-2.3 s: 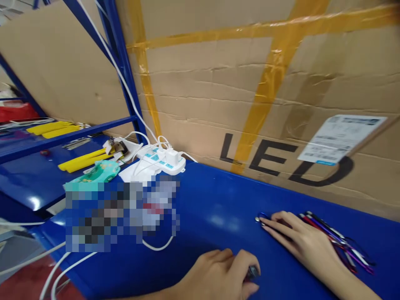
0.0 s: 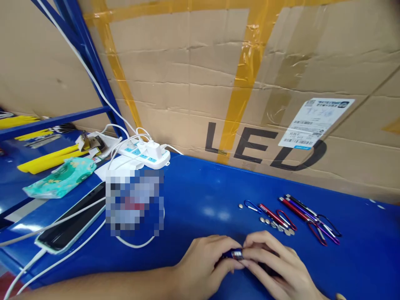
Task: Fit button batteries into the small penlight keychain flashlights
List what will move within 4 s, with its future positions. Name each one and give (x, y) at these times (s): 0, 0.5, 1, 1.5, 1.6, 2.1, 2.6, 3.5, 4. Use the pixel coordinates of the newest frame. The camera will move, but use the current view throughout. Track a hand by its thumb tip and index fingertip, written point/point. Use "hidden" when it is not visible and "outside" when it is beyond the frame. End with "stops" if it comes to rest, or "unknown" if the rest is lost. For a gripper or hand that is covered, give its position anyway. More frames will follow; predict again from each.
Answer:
blue penlight body: (233, 254) (230, 260) (237, 277) (239, 279) (239, 278) (221, 236) (220, 229) (231, 252) (230, 250)
silver button battery: (241, 206) (241, 206) (241, 206) (232, 212) (234, 218) (236, 235) (242, 243) (247, 253) hidden
left hand: (239, 260)/(244, 269) (241, 262)/(245, 277) (250, 283)/(255, 294) (250, 288)/(257, 298) (251, 287)/(257, 297) (234, 236)/(238, 244) (229, 229)/(235, 230) (241, 256)/(242, 270) (240, 253)/(241, 269)
right hand: (248, 259)/(240, 259) (244, 230)/(244, 203) (242, 234)/(237, 207) (242, 236)/(235, 212) (243, 234)/(236, 217) (242, 239)/(234, 234) (238, 245)/(240, 242) (256, 255)/(245, 253) (249, 258)/(240, 253)

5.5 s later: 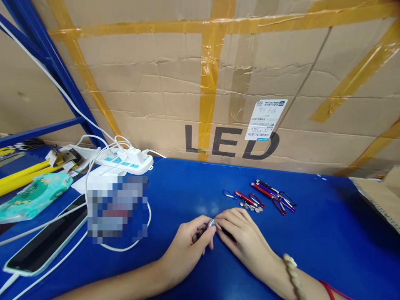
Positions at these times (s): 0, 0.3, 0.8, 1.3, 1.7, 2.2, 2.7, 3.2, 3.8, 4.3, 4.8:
blue penlight body: (206, 227) (206, 227) (206, 225) (202, 221) (200, 217) (204, 221) (207, 226) (208, 232) (202, 219) (202, 220) (205, 226)
silver button battery: (241, 204) (241, 204) (241, 204) (241, 204) (241, 204) (241, 204) (241, 204) (241, 204) (242, 204) (242, 204) (224, 213)
left hand: (216, 224)/(216, 237) (217, 224)/(216, 237) (216, 223)/(216, 235) (213, 217)/(215, 229) (211, 213)/(212, 228) (214, 222)/(217, 226) (217, 228)/(222, 227) (220, 234)/(224, 240) (212, 216)/(214, 224) (213, 217)/(215, 227) (213, 224)/(218, 233)
right hand: (216, 227)/(209, 227) (216, 225)/(210, 223) (216, 225)/(211, 219) (216, 226)/(211, 221) (216, 226)/(211, 224) (216, 224)/(215, 225) (225, 215)/(223, 212) (220, 225)/(220, 227) (230, 209)/(228, 203) (244, 203)/(242, 204) (236, 223)/(222, 220)

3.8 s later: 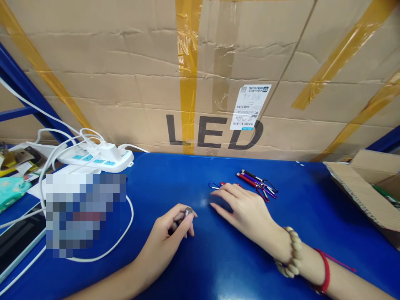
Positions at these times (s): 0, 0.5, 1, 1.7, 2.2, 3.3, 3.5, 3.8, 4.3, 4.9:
blue penlight body: (184, 216) (184, 217) (186, 224) (200, 255) (191, 236) (195, 234) (200, 241) (201, 244) (203, 241) (193, 221)
silver button battery: (226, 196) (226, 196) (205, 208) (204, 209) (204, 209) (205, 231) (209, 240) (208, 241) (204, 237) (199, 217)
left hand: (194, 212)/(197, 220) (195, 213)/(198, 223) (195, 220)/(200, 229) (207, 258)/(209, 255) (199, 233)/(200, 244) (200, 233)/(208, 237) (201, 240)/(208, 244) (203, 242)/(206, 252) (200, 238)/(203, 246) (194, 223)/(201, 224)
right hand: (214, 202)/(212, 196) (228, 194)/(227, 195) (219, 217)/(205, 215) (209, 216)/(200, 216) (208, 211)/(203, 208) (206, 229)/(205, 214) (207, 246)/(208, 224) (204, 249)/(211, 237) (200, 238)/(217, 257) (197, 224)/(205, 228)

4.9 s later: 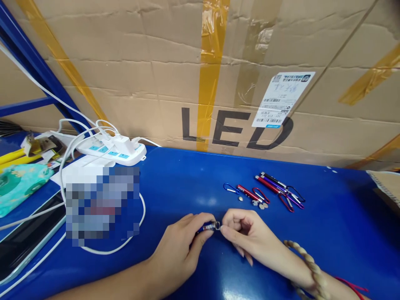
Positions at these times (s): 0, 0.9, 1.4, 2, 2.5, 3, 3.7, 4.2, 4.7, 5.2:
blue penlight body: (208, 227) (209, 234) (212, 240) (216, 242) (208, 232) (208, 236) (205, 233) (205, 231) (206, 233) (210, 242)
silver button battery: (217, 225) (220, 235) (222, 241) (221, 241) (217, 231) hidden hidden hidden hidden hidden
silver button battery: hidden hidden hidden hidden hidden hidden hidden (253, 202) (232, 219) (225, 246)
left hand: (210, 229)/(218, 231) (212, 234)/(221, 234) (213, 239)/(221, 244) (211, 239)/(219, 246) (210, 233)/(221, 236) (212, 237)/(220, 238) (212, 232)/(218, 230) (211, 231)/(217, 227) (212, 235)/(221, 232) (218, 242)/(225, 246)
right hand: (215, 233)/(222, 235) (224, 237)/(220, 233) (225, 240)/(223, 241) (212, 241)/(223, 246) (212, 236)/(223, 239) (219, 234)/(216, 232) (252, 197)/(245, 173) (259, 201)/(257, 203) (238, 222)/(233, 222) (226, 249)/(222, 247)

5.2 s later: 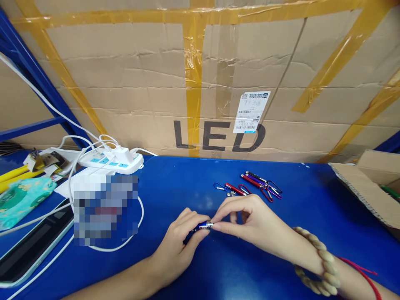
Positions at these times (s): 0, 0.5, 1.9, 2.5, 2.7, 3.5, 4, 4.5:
blue penlight body: (201, 227) (208, 239) (202, 230) (203, 237) (208, 237) (198, 224) (202, 235) (206, 241)
silver button battery: (211, 224) (214, 238) (213, 229) (212, 235) (211, 232) (209, 221) (213, 234) hidden
left hand: (207, 225)/(213, 229) (210, 236)/(216, 244) (206, 231)/(211, 234) (204, 234)/(204, 248) (205, 235)/(205, 251) (204, 223)/(210, 224) (209, 235)/(213, 240) (205, 239)/(205, 252)
right hand: (211, 225)/(209, 226) (210, 239)/(215, 239) (212, 229)/(213, 231) (209, 234)/(211, 235) (207, 240)/(212, 239) (217, 219)/(210, 218) (220, 223)/(216, 233) (209, 237)/(212, 238)

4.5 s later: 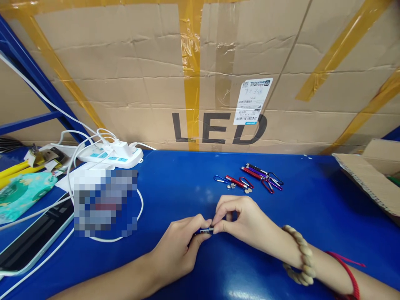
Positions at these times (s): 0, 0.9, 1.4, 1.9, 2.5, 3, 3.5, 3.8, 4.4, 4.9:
blue penlight body: (205, 231) (200, 219) (194, 211) (189, 201) (188, 207) (187, 207) (188, 209) (188, 209) (193, 214) (196, 217)
blue carabiner with end cap: (220, 178) (220, 178) (220, 178) (211, 200) (206, 220) (200, 218) (204, 220) (203, 220) (205, 223) (209, 225)
left hand: (205, 229)/(204, 242) (203, 220)/(210, 219) (202, 206)/(206, 212) (191, 196)/(195, 215) (199, 206)/(193, 211) (197, 205)/(194, 211) (198, 207)/(194, 215) (199, 207)/(195, 215) (201, 212)/(197, 222) (204, 218)/(198, 228)
right hand: (208, 228)/(211, 228) (206, 211)/(212, 217) (227, 185)/(224, 179) (214, 203)/(213, 204) (206, 219)/(202, 221) (206, 224)/(201, 219) (206, 222)/(198, 215) (205, 222)/(198, 218) (206, 221)/(200, 218) (209, 220)/(205, 228)

